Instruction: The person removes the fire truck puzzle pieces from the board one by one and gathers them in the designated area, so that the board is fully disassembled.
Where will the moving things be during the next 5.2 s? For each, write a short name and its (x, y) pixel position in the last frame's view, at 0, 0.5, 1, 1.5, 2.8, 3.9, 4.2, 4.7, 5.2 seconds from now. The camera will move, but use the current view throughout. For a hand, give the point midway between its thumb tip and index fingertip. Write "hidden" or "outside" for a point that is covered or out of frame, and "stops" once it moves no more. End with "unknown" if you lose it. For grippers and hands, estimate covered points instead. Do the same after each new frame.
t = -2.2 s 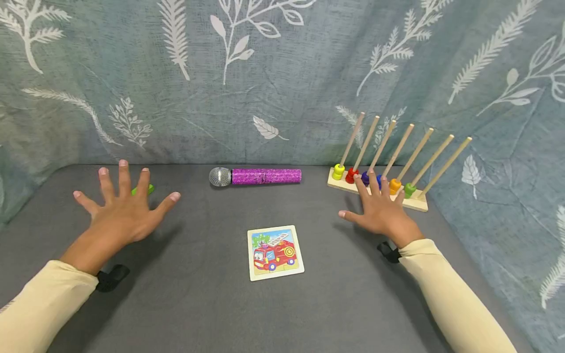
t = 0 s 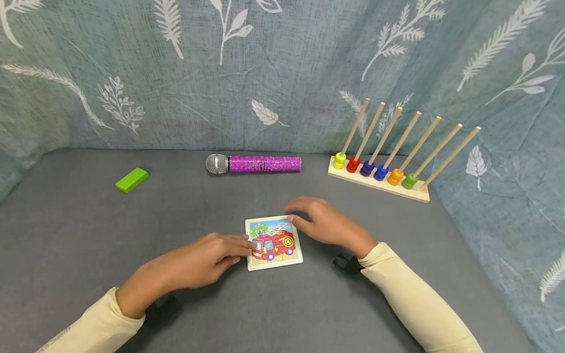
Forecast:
left hand: (238, 253) (250, 260) stops
right hand: (276, 213) (269, 221) (268, 221) (255, 220) (246, 221) (246, 221) (246, 222) stops

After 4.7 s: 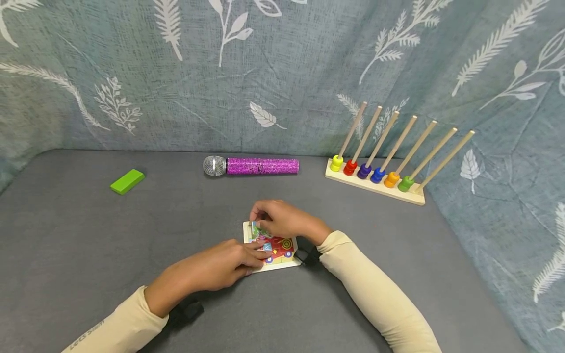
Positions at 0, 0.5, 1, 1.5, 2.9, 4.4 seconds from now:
puzzle corner piece with green tree: (254, 229) (257, 228) (257, 226) (260, 223) (297, 213) (312, 220)
right hand: (246, 221) (248, 222) (251, 219) (253, 214) (286, 205) (299, 202)

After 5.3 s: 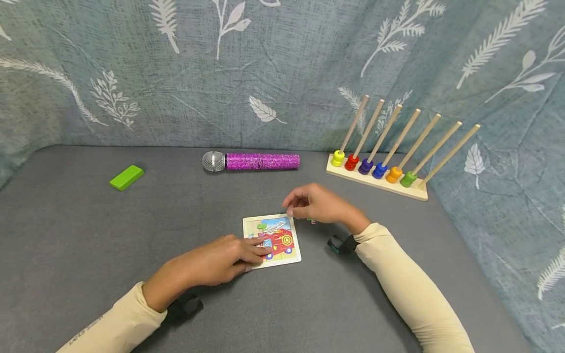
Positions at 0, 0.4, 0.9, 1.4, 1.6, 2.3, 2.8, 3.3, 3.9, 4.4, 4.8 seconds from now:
right hand: (276, 210) (264, 220) (257, 225) (257, 224) (256, 223) (252, 222) stops

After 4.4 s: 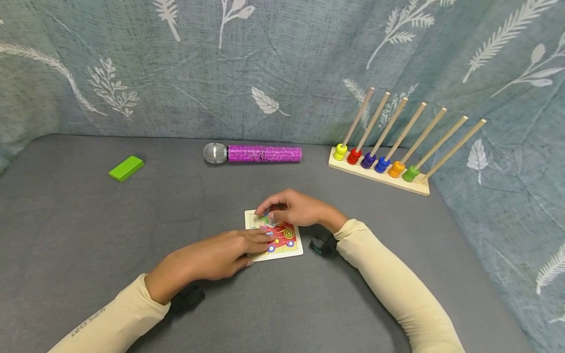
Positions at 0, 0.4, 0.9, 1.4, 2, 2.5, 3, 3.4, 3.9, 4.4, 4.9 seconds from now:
puzzle edge piece with tree and sky: (266, 218) (265, 218) (265, 218) (265, 220) (267, 216) (270, 214) (272, 215) (272, 215) (274, 214) (278, 220) (291, 212)
right hand: (253, 215) (251, 216) (252, 217) (251, 216) (255, 213) (258, 210) (262, 211) (261, 211) (262, 208) (266, 214) (280, 204)

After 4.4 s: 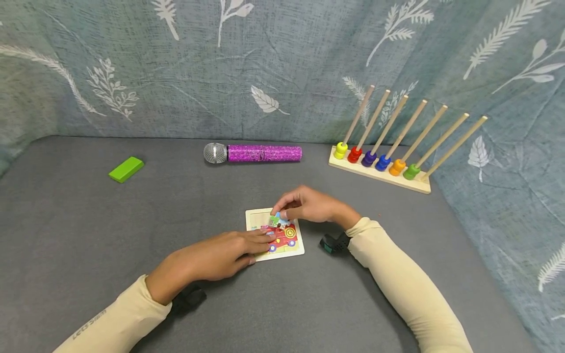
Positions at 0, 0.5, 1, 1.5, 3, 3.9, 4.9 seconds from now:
puzzle edge piece with tree and sky: (278, 220) (291, 211) (313, 206) (327, 208) (336, 204) stops
right hand: (266, 213) (280, 203) (299, 200) (312, 201) (316, 195) (295, 196) (274, 211)

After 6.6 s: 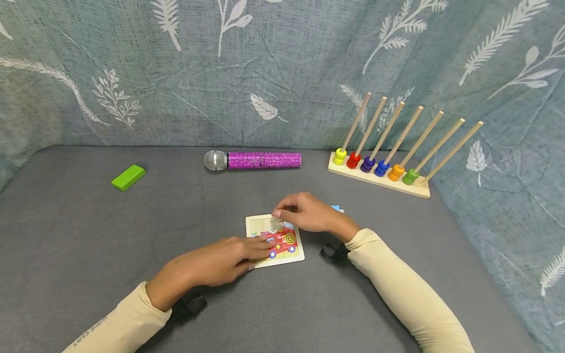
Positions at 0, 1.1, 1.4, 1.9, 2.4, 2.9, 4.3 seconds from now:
puzzle corner piece with sky and ladder: (287, 225) (285, 220) (286, 220) (286, 220) (292, 215) (312, 211) (342, 217)
right hand: (265, 214) (269, 222) (269, 223) (272, 218) (278, 209) (296, 204) (327, 209)

